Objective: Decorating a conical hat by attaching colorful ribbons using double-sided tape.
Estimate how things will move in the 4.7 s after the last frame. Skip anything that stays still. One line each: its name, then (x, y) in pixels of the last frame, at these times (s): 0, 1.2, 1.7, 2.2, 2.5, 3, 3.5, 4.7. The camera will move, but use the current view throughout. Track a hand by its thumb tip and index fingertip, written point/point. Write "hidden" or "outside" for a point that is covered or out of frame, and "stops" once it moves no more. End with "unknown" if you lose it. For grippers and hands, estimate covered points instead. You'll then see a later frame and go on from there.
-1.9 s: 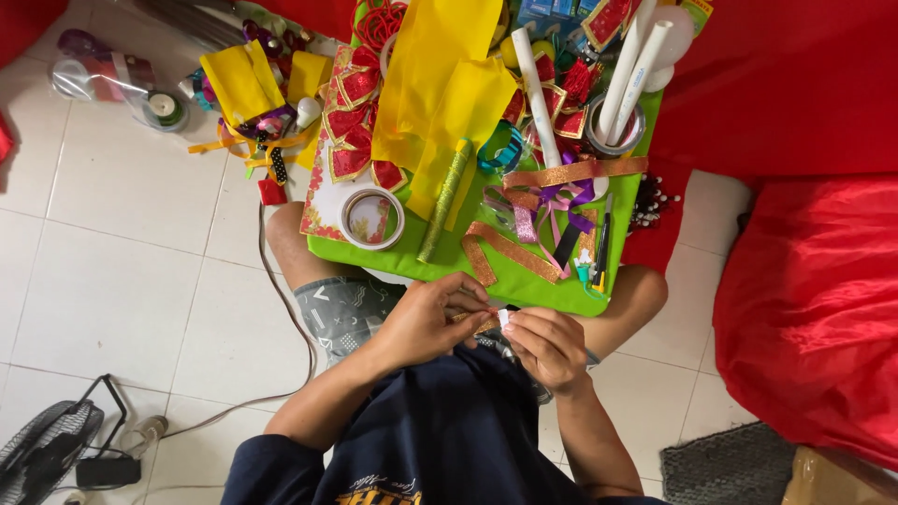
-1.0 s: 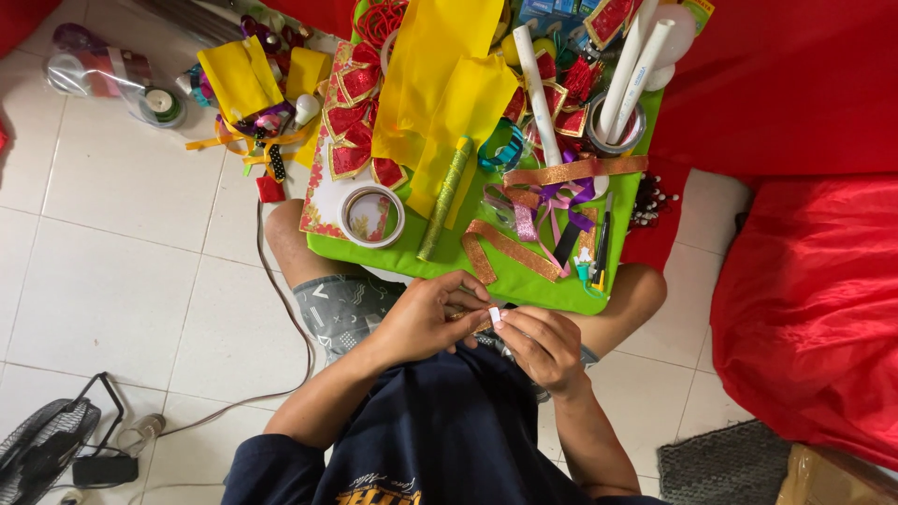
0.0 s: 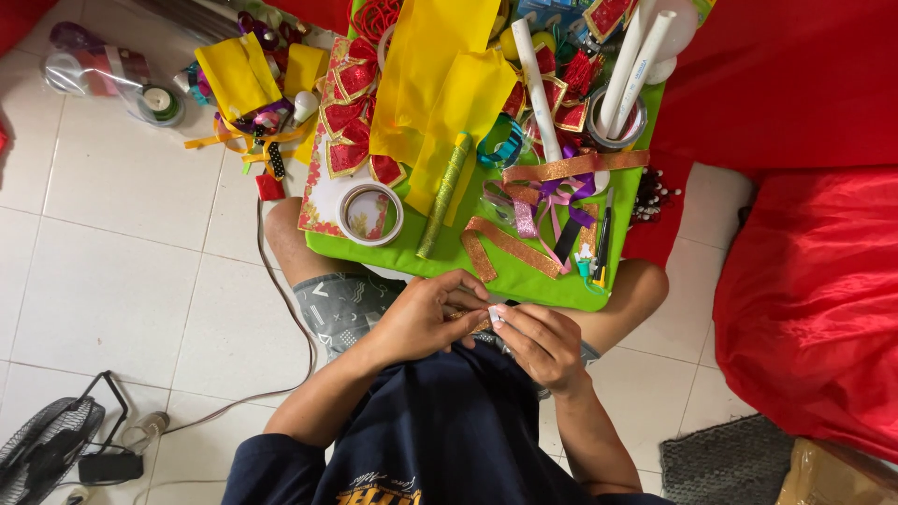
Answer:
small white tape piece: (495, 314) (493, 306) (488, 305) (488, 292) (484, 286) (485, 284) (483, 277) hidden
left hand: (478, 317)/(484, 301) (483, 314)/(485, 301) (480, 305)/(480, 292) (481, 289)/(477, 283) (480, 284)/(471, 277) (483, 288)/(474, 283) (480, 287)/(477, 277) (485, 285)/(482, 290)
right hand: (497, 322)/(489, 320) (498, 321)/(490, 319) (497, 311)/(506, 283) (476, 307)/(483, 297) (480, 303)/(487, 292) (478, 295)/(483, 288) (482, 287)/(487, 282) (487, 290)/(486, 292)

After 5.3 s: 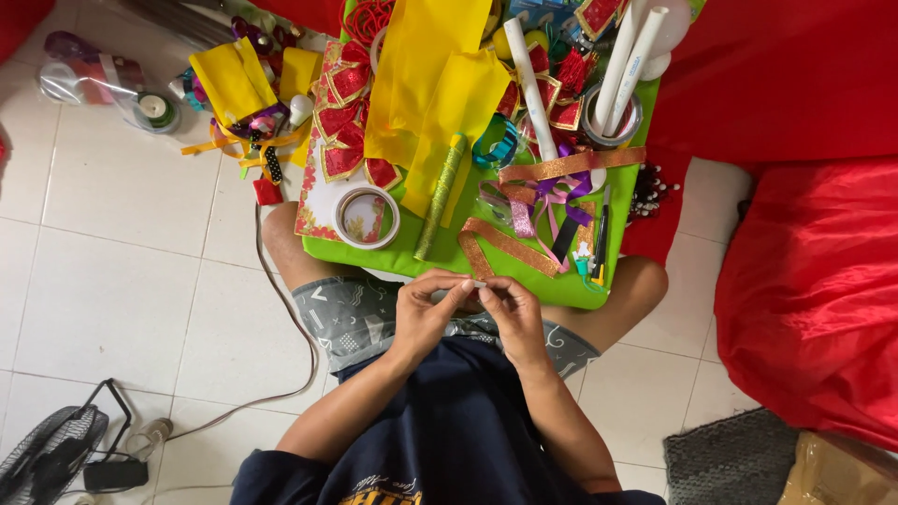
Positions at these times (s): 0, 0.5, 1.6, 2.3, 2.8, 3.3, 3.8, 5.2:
white double-sided tape roll: (366, 217) (366, 217) (366, 217) (366, 217) (381, 223) (487, 302) (486, 313) (491, 279)
short copper glitter ribbon strip: hidden hidden (473, 283) (498, 265) stops
small white tape piece: (478, 283) hidden (464, 273) (459, 250) stops
left hand: (473, 286)/(471, 286) (482, 294)/(478, 290) (458, 272)/(460, 272) (398, 242)/(385, 224) (395, 251)/(395, 235) (447, 312)/(464, 300) (464, 319)/(485, 294) (465, 285)/(462, 282)
right hand: (477, 291)/(476, 286) (483, 292)/(479, 290) (476, 304)/(479, 291) (531, 267)/(538, 253) (520, 277)/(521, 267) (502, 312)/(504, 282) (508, 340)/(487, 291) (479, 306)/(494, 300)

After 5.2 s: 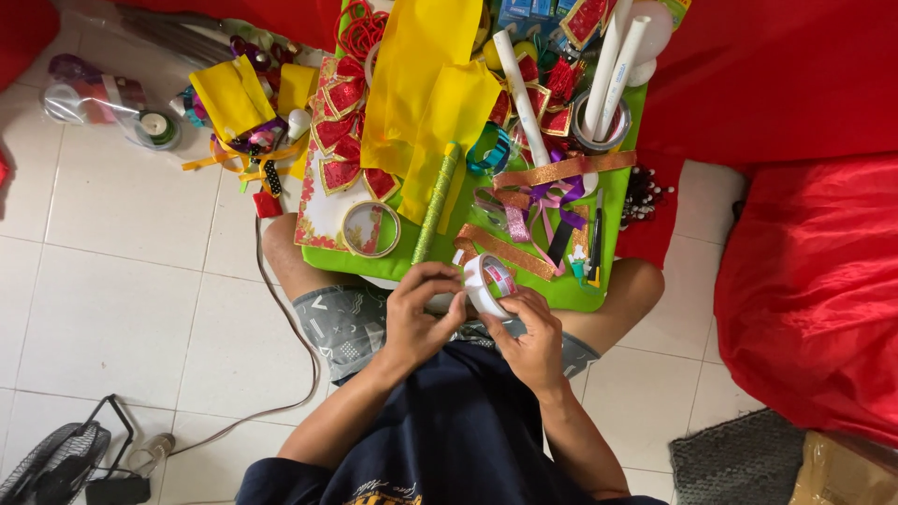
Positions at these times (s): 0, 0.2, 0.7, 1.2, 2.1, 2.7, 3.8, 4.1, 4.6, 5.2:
white double-sided tape roll: (490, 286) (490, 292) (509, 330) (488, 286) (463, 264) (467, 282) (471, 284) (471, 282) (462, 276) (464, 277)
black craft knife: (598, 237) (598, 237) (598, 237) (597, 236) (648, 237) (520, 334) (513, 336) (513, 333) (504, 330) (501, 327)
left hand: (464, 292)/(462, 289) (466, 298)/(466, 297) (492, 350)/(500, 321) (472, 307)/(485, 308) (457, 285)/(467, 284) (469, 328)/(478, 302) (472, 333)/(478, 311) (468, 326)/(481, 300) stops
right hand: (480, 314)/(494, 307) (485, 318)/(497, 307) (510, 337)/(506, 323) (588, 248)/(599, 241) (637, 244)/(649, 235) (537, 337)/(536, 330) (521, 341)/(519, 327) (512, 330)/(513, 327) (507, 326)/(508, 324) (502, 324)/(501, 321)

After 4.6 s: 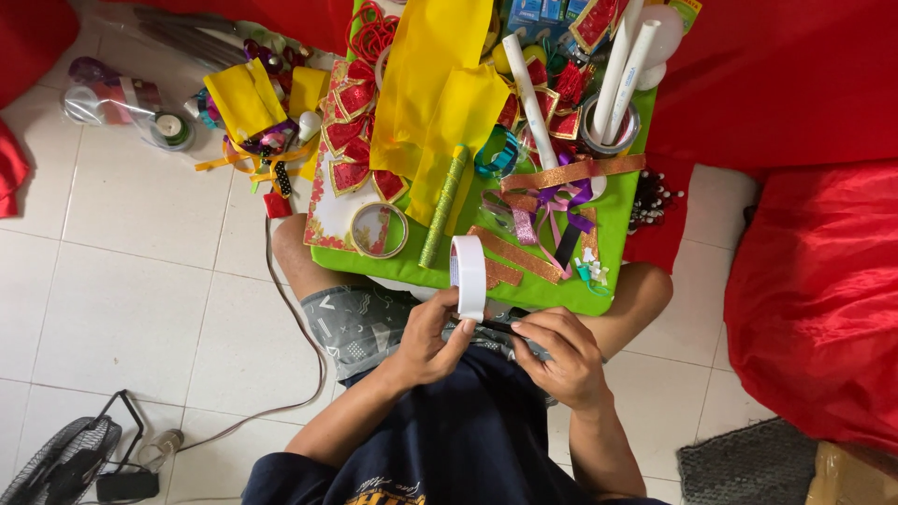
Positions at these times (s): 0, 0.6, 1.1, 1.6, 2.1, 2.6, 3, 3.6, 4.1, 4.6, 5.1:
white double-sided tape roll: (467, 276) (470, 277) (465, 273) (451, 267) (363, 228) (359, 222) stops
black craft knife: (508, 330) (505, 327) (507, 323) (539, 319) (627, 239) (609, 231) stops
small white tape piece: hidden hidden hidden hidden hidden hidden hidden (490, 307) (499, 314) (501, 323) (503, 320)
left hand: (469, 321)/(479, 301) (471, 320)/(481, 302) (465, 316)/(478, 299) (452, 308)/(465, 295) (402, 262)/(384, 234) (406, 255)/(377, 224) (402, 251)/(377, 221) (492, 315)/(490, 286) (498, 316)/(502, 295) (498, 329)/(505, 304) (503, 340)/(503, 305)
right hand: (512, 327)/(513, 325) (507, 324)/(506, 322) (515, 324)/(519, 321) (530, 319)/(543, 313) (618, 252)/(631, 246) (600, 236)/(614, 228) (545, 270)/(545, 261) (502, 318)/(504, 304) (498, 323)/(505, 310) (505, 329)/(507, 319) (507, 326)/(508, 319)

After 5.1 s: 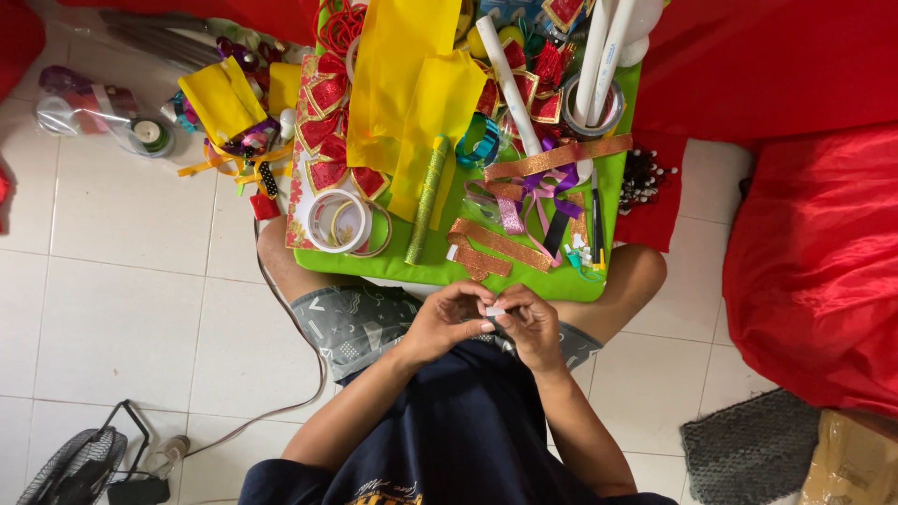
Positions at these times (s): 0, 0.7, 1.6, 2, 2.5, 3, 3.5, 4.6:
left hand: (494, 331)/(493, 296) (494, 324)/(493, 307) (483, 325)/(483, 312) (484, 325)/(485, 311) (478, 312)/(479, 292) (476, 310)/(490, 299) (482, 313)/(486, 304) (486, 316)/(489, 307)
right hand: (498, 317)/(499, 310) (493, 317)/(495, 311) (493, 324)/(478, 306) (493, 319)/(479, 307) (494, 305)/(496, 288) (485, 325)/(488, 302) (485, 331)/(488, 308) (491, 334)/(493, 310)

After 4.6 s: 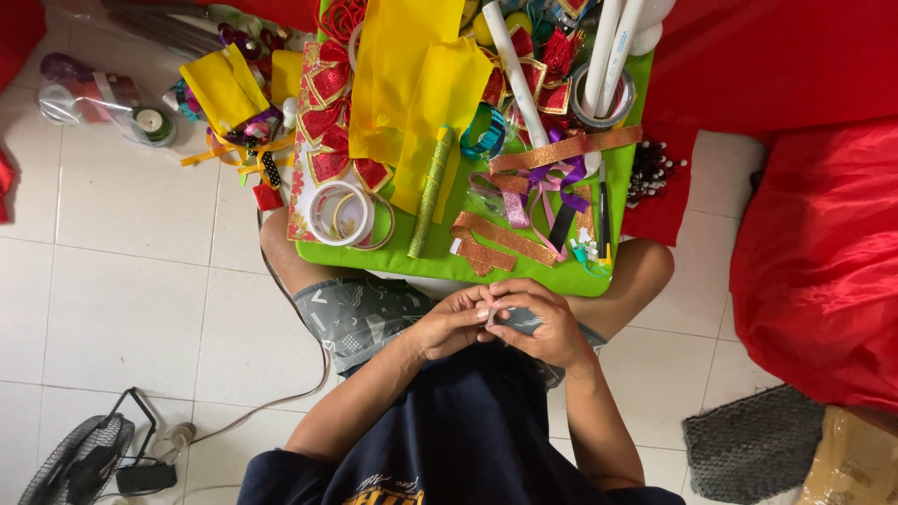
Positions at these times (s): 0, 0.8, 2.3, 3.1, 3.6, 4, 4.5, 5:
small white tape piece: (490, 317) hidden (492, 302) (512, 279) (513, 266) stops
left hand: (488, 311)/(491, 302) (486, 300)/(491, 295) (487, 297)/(489, 293) (481, 294)/(481, 283) (483, 284)/(489, 278) stops
right hand: (493, 329)/(495, 305) (484, 314)/(493, 289) (490, 308)/(495, 292) (506, 287)/(513, 270) (512, 276)/(514, 259) stops

